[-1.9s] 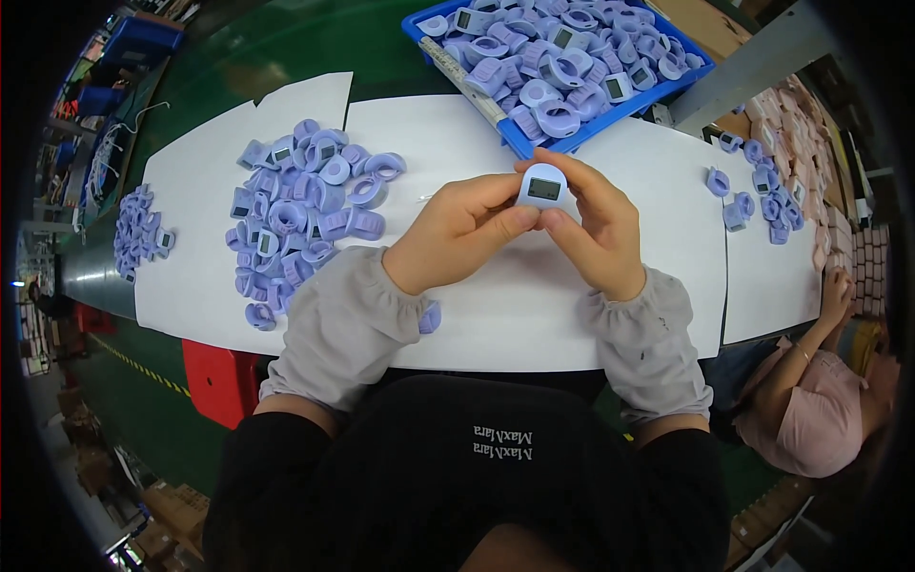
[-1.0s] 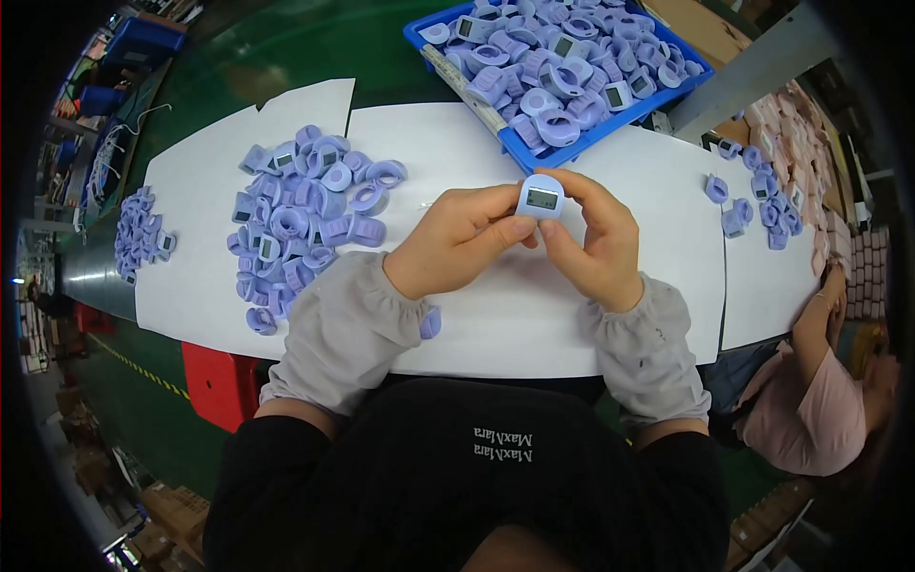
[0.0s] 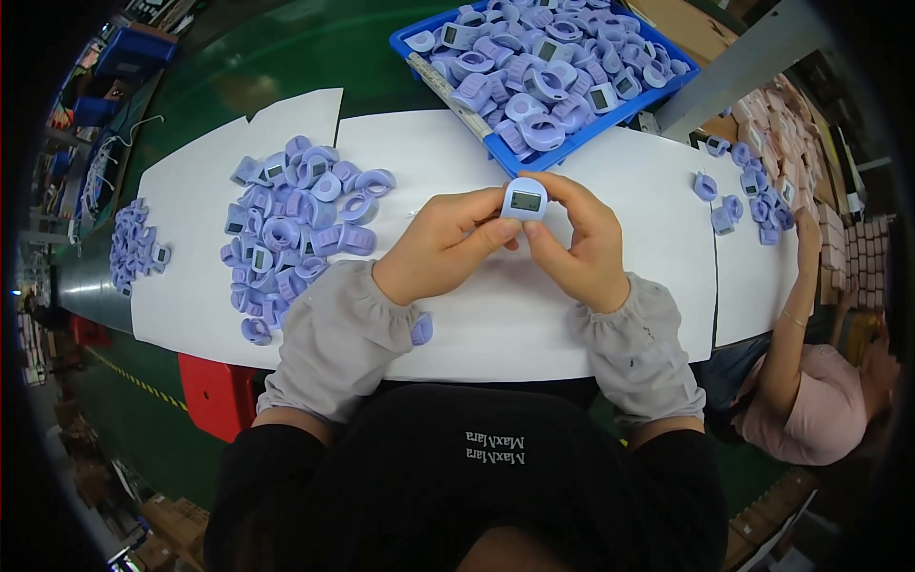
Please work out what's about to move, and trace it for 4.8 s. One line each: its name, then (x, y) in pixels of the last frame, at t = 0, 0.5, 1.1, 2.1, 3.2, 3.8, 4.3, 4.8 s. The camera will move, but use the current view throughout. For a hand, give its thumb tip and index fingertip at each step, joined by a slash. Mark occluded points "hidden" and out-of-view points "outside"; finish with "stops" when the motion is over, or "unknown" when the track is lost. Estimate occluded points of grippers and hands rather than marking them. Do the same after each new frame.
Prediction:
lavender digital ring counter: (525, 200) (525, 200) (525, 199) (524, 199) (525, 196) (715, 149) (739, 183) (739, 183)
lavender digital ring counter: (375, 182) (375, 182) (375, 182) (375, 182) (375, 182) (383, 182) (499, 198) (518, 191)
left hand: (512, 225)/(531, 208) (512, 225)/(531, 208) (514, 226)/(533, 209) (512, 225)/(532, 205) (508, 208)/(531, 218) (386, 183)/(362, 196) (480, 192)/(481, 203) (507, 211)/(519, 194)

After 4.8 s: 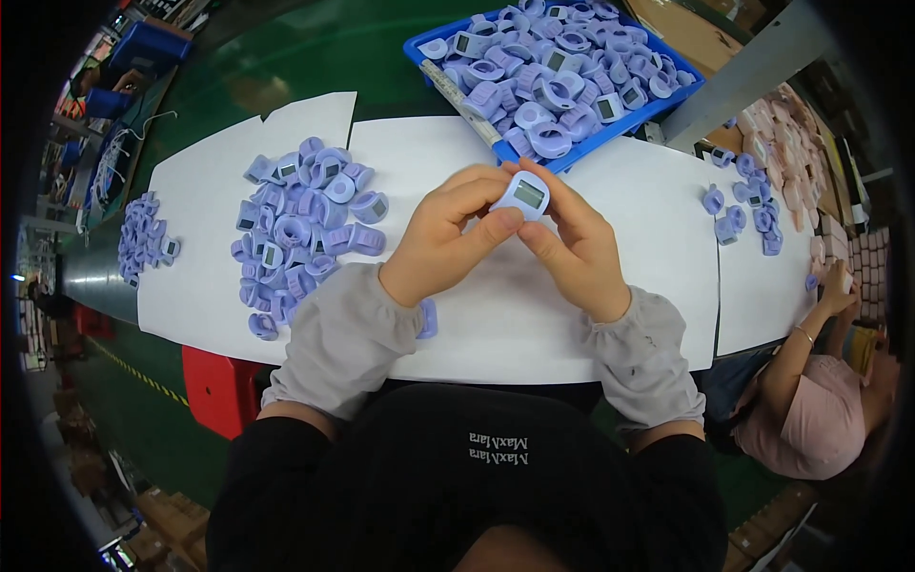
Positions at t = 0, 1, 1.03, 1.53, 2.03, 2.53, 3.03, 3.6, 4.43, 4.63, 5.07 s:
lavender digital ring counter: (525, 196) (530, 202) (530, 203) (533, 205) (550, 198) (635, 182) (710, 172) stops
lavender digital ring counter: (425, 319) (425, 319) (425, 319) (425, 319) (425, 319) (478, 263) (496, 216) (511, 194) (519, 199) stops
left hand: (513, 215)/(525, 200) (515, 228)/(542, 209) (515, 228)/(542, 209) (517, 229)/(541, 213) (505, 223)/(517, 211) (460, 280)/(473, 259) (481, 193)/(498, 178) (505, 212)/(528, 202) (507, 225)/(527, 210) (507, 227)/(530, 206) (507, 225)/(528, 203)
right hand: (521, 227)/(521, 164) (532, 233)/(528, 171) (533, 233)/(528, 172) (535, 235)/(529, 181) (547, 225)/(555, 172) (692, 184)/(715, 152) (490, 245)/(485, 185) (515, 231)/(515, 164) (523, 230)/(518, 167) (526, 229)/(522, 169) (529, 224)/(525, 175)

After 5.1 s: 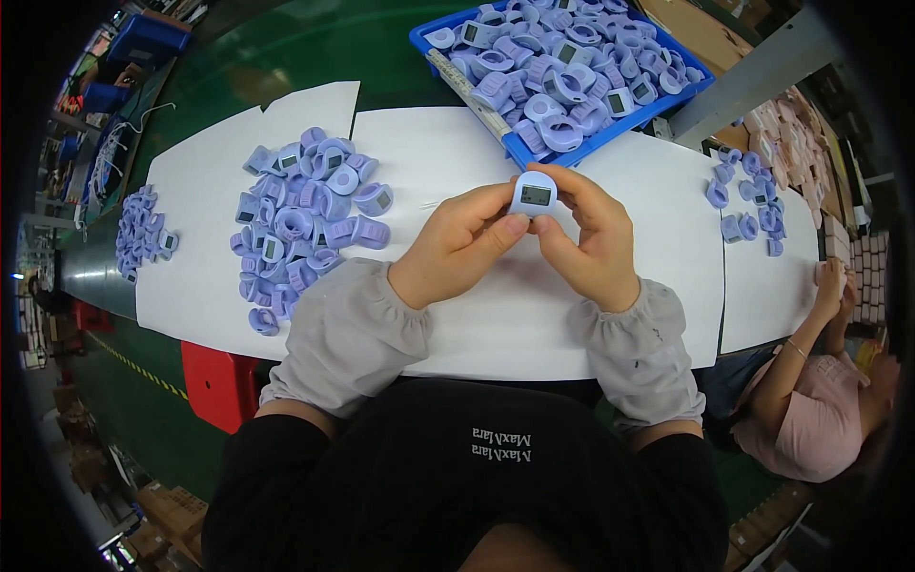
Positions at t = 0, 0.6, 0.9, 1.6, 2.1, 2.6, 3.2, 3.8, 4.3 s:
lavender digital ring counter: (535, 193) (533, 193) (534, 195) (531, 193) (529, 193) (530, 194) (533, 196) (534, 194) (586, 150)
left hand: (516, 220)/(537, 197) (517, 220)/(537, 199) (516, 221)/(536, 201) (517, 219)/(539, 199) (520, 218)/(540, 203) (519, 219)/(539, 200) (514, 213)/(541, 202) (510, 209)/(539, 200) (495, 130)/(480, 100)
right hand: (538, 219)/(535, 168) (535, 219)/(534, 169) (534, 220)/(533, 168) (525, 225)/(531, 162) (533, 227)/(532, 159) (537, 221)/(531, 166) (538, 223)/(529, 174) (524, 224)/(529, 167) (567, 175)/(586, 130)

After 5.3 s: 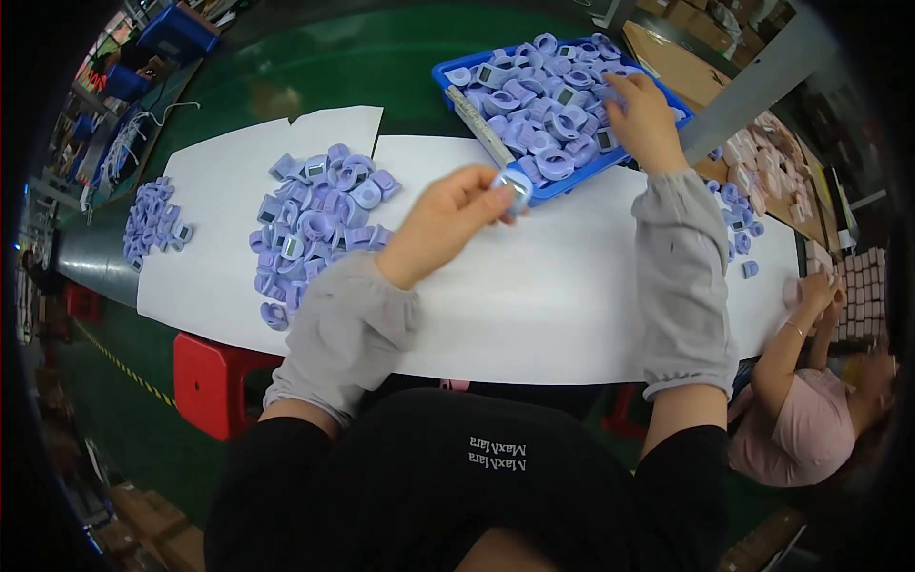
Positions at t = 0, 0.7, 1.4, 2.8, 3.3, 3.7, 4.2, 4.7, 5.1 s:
lavender digital ring counter: (510, 189) (517, 193) (530, 215) (615, 179) hidden hidden hidden hidden hidden
lavender digital ring counter: (385, 183) (385, 183) (385, 183) (385, 183) (396, 184) (520, 225) (536, 227) (528, 200) (524, 192)
left hand: (501, 192)/(507, 198) (511, 216)/(524, 200) (517, 237)/(531, 215) (475, 197)/(468, 178) (404, 198)/(402, 178) (513, 253)/(520, 213) (521, 246)/(526, 234) (517, 230)/(520, 218) (515, 218)/(519, 210)
right hand: (618, 98)/(619, 76) (666, 186)/(679, 168) (532, 242)/(529, 196) (615, 202)/(625, 168) (693, 189)/(707, 173) (532, 247)/(524, 199) (534, 250)/(526, 202) (547, 224)/(551, 196) (530, 224)/(541, 213)

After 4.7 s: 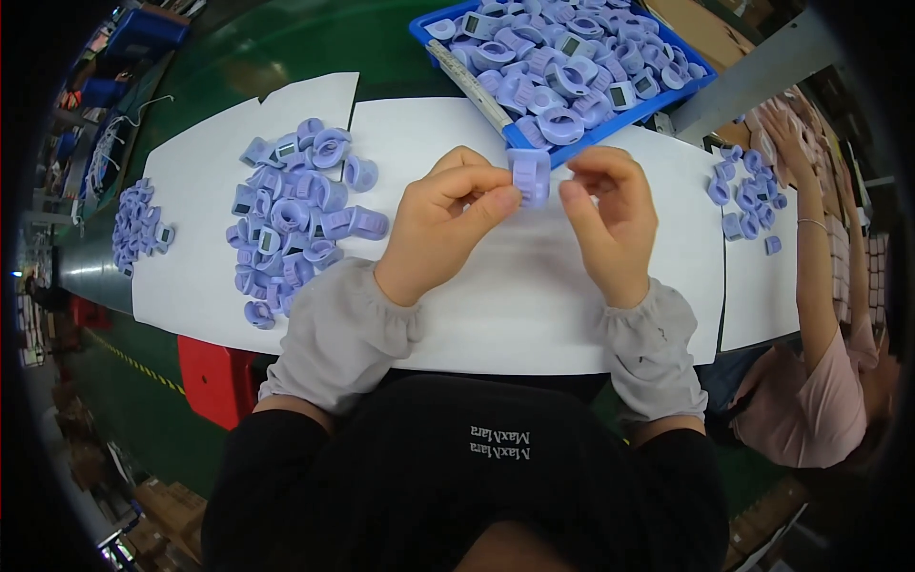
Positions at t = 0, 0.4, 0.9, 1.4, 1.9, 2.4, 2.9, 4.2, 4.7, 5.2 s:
lavender digital ring counter: (528, 174) (522, 163) (524, 165) (529, 184) (534, 181) (536, 188) (537, 190) (550, 192) (764, 179) hidden
lavender digital ring counter: (360, 173) (360, 173) (360, 173) (360, 173) (360, 173) (360, 173) (360, 173) (360, 173) (377, 161) (536, 194)
left hand: (516, 209)/(520, 194) (514, 194)/(518, 183) (511, 190)/(524, 183) (500, 180)/(520, 180) (524, 214)/(533, 180) (520, 216)/(533, 182) (519, 215)/(537, 189) (522, 210)/(540, 197) (383, 163)/(366, 168) (518, 214)/(544, 195)
right hand: (553, 200)/(556, 166) (532, 199)/(545, 187) (537, 199)/(547, 194) (547, 204)/(537, 155) (546, 213)/(541, 151) (535, 222)/(534, 158) (540, 221)/(534, 160) (542, 220)/(543, 166) (749, 169)/(769, 168) (530, 228)/(532, 156)

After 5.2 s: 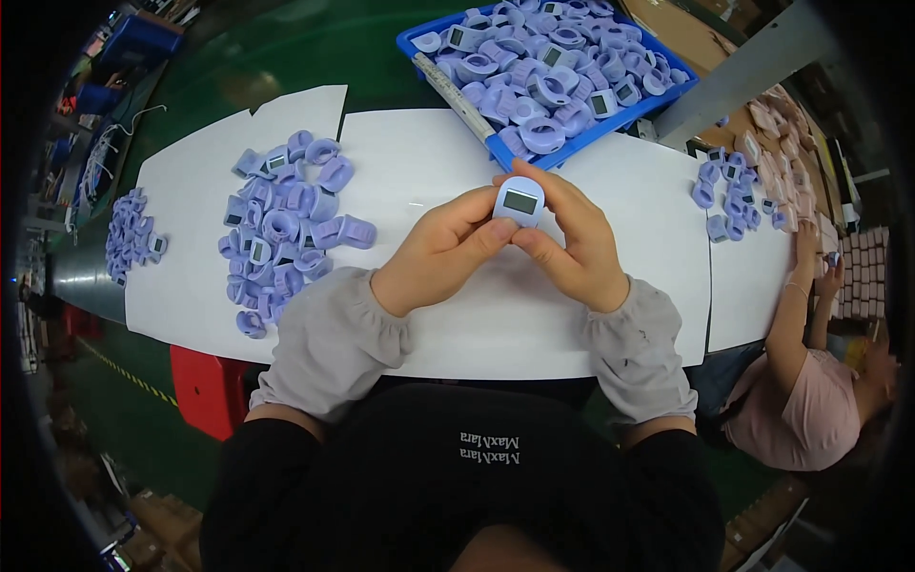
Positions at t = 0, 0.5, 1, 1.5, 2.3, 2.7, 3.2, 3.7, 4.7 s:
lavender digital ring counter: (519, 202) (518, 201) (520, 199) (521, 200) (522, 197) (634, 145) hidden hidden hidden
lavender digital ring counter: (335, 173) (335, 173) (335, 173) (335, 173) (335, 173) (335, 173) (411, 166) (493, 222) (518, 199)
left hand: (503, 222)/(529, 203) (503, 224)/(526, 206) (504, 225)/(524, 202) (507, 226)/(528, 207) (503, 216)/(529, 199) (441, 173)/(429, 154) (394, 172)/(404, 148) (485, 210)/(509, 200) (500, 222)/(522, 199)
right hand: (515, 236)/(516, 165) (516, 236)/(514, 168) (528, 227)/(520, 172) (526, 227)/(522, 176) (515, 228)/(517, 173) (621, 168)/(633, 139) (659, 167)/(680, 137) (494, 255)/(493, 181) (521, 232)/(521, 169)

